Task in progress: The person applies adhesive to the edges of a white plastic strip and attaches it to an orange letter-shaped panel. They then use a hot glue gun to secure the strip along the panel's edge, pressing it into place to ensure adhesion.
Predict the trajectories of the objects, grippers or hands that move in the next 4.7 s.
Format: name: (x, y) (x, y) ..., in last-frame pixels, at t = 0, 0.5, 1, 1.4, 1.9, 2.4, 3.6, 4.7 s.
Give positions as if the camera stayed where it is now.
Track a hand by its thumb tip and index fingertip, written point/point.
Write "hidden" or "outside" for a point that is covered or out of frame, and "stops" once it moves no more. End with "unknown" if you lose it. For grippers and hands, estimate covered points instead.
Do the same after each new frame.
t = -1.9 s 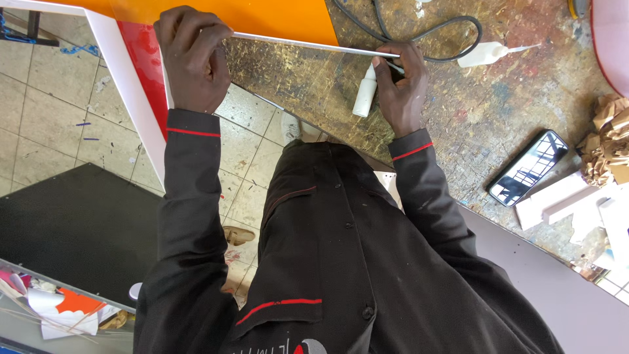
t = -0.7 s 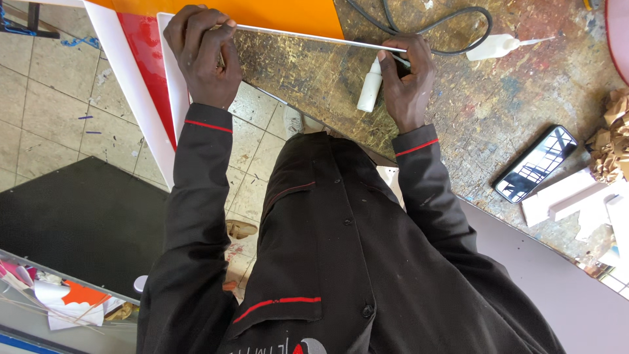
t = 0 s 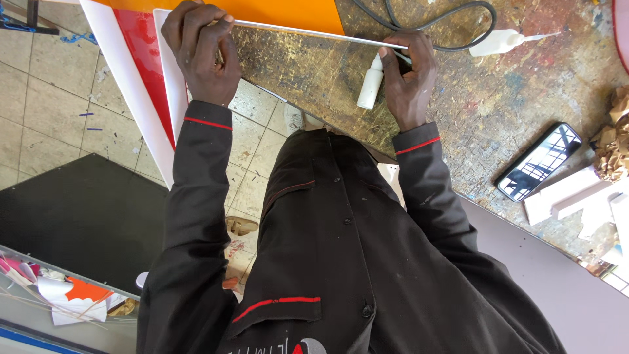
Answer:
small white spray bottle with long nozzle: (371, 87) (371, 87) (371, 87) (371, 87) (371, 87) (375, 88) (414, 7) outside
right hand: (383, 48)/(385, 44) (383, 45)/(384, 44) (383, 46)/(385, 42) (384, 46)/(385, 42) (388, 50)/(406, 32) (367, 92)/(396, 67) outside outside/(367, 12)

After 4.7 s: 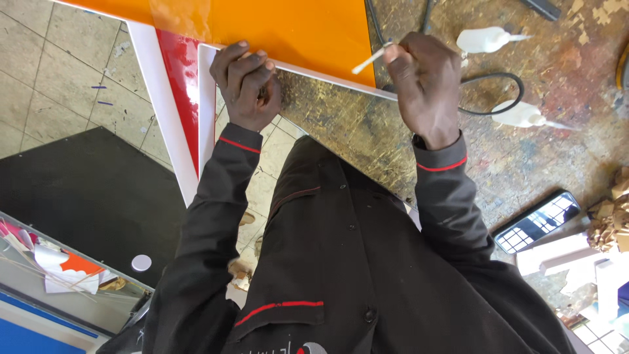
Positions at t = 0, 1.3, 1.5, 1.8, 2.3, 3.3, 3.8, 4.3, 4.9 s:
small white spray bottle with long nozzle: (395, 51) (331, 46) (326, 43) (320, 44) (314, 41) (350, 50) (366, 57) (398, 73) (452, 50)
right hand: (393, 57)/(401, 76) (315, 32)/(330, 48) (310, 28)/(323, 45) (303, 22)/(318, 42) (295, 24)/(317, 43) (340, 29)/(353, 51) (366, 27)/(374, 57) (396, 49)/(400, 67) (469, 54)/(455, 45)

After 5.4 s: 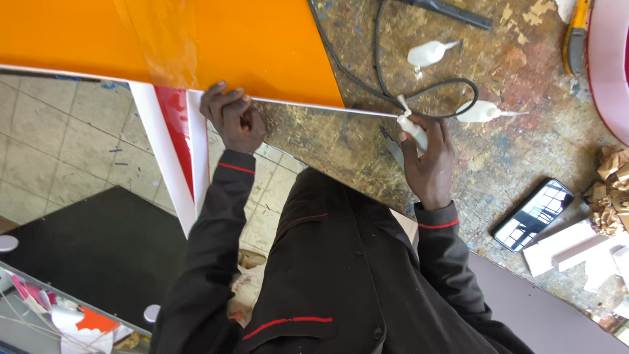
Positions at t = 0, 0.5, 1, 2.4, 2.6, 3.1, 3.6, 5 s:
small white spray bottle with long nozzle: (414, 132) (422, 143) (440, 153) (433, 157) stops
wide flat white plastic strip: hidden hidden hidden (592, 269) (614, 296) (516, 316) (352, 233) (289, 191)
left hand: (243, 100)/(251, 96) (240, 109)/(248, 104) (253, 110)/(253, 108) (242, 112)/(249, 101) (244, 110)/(251, 100) (239, 125)/(250, 109) (237, 126)/(250, 111) (204, 123)/(193, 95)
right hand: (409, 130)/(414, 117) (419, 153)/(428, 139) (465, 175)/(469, 155) (536, 229)/(575, 231) (551, 244)/(578, 243) (577, 312)/(596, 324) (392, 216)/(398, 208) (322, 180)/(331, 163)

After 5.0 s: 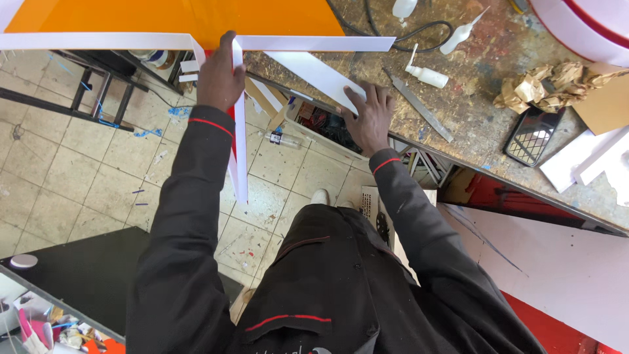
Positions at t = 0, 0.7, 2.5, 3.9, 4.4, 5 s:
left hand: (241, 64)/(235, 35) (264, 37)/(267, 31) unknown
right hand: (340, 105)/(346, 90) (339, 98)/(344, 84) (341, 95)/(348, 83) (342, 96)/(349, 84) (343, 96)/(348, 83) (408, 25)/outside

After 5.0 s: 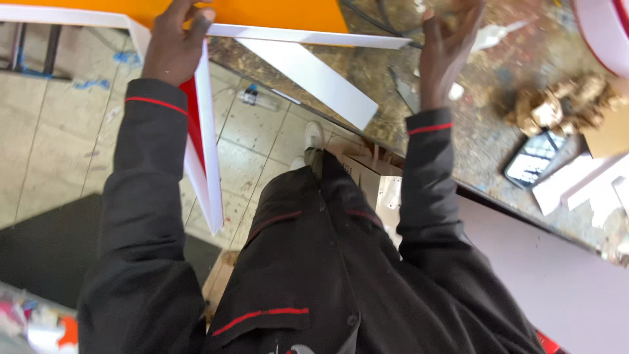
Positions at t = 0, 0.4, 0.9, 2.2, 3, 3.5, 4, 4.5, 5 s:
small white spray bottle with long nozzle: (454, 90) (454, 90) (454, 90) (454, 90) (454, 90) (435, 64) outside outside (243, 8)
left hand: (207, 17)/outside (209, 12)/outside outside (209, 6)/outside (201, 18)/(189, 1) (201, 12)/(190, 2) (209, 3)/(197, 1) outside (218, 14)/(194, 1)
right hand: (431, 13)/outside outside outside outside outside (434, 59)/(446, 47) outside outside outside

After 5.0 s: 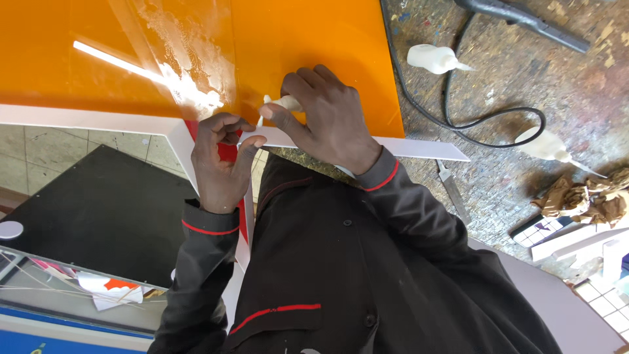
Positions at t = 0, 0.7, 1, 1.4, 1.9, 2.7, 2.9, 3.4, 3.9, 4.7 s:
small white spray bottle with long nozzle: (287, 103) (274, 112) (272, 113) (263, 109) (260, 110) (268, 124) (275, 112) (232, 81) (283, 82) (360, 108)
left hand: (265, 136)/(237, 116) (266, 137)/(233, 111) (265, 139)/(234, 110) (262, 138)/(227, 108) (256, 137)/(224, 107) (256, 136)/(222, 103) (255, 134)/(223, 106) (257, 134)/(232, 110) (256, 134)/(236, 113) (251, 135)/(246, 115)
right hand: (267, 104)/(287, 105) (252, 111)/(276, 112) (252, 108)/(273, 111) (252, 109)/(271, 105) (250, 116)/(276, 106) (258, 125)/(275, 120) (265, 131)/(273, 110) (264, 68)/(244, 72) (314, 82)/(299, 69) (354, 125)/(357, 121)

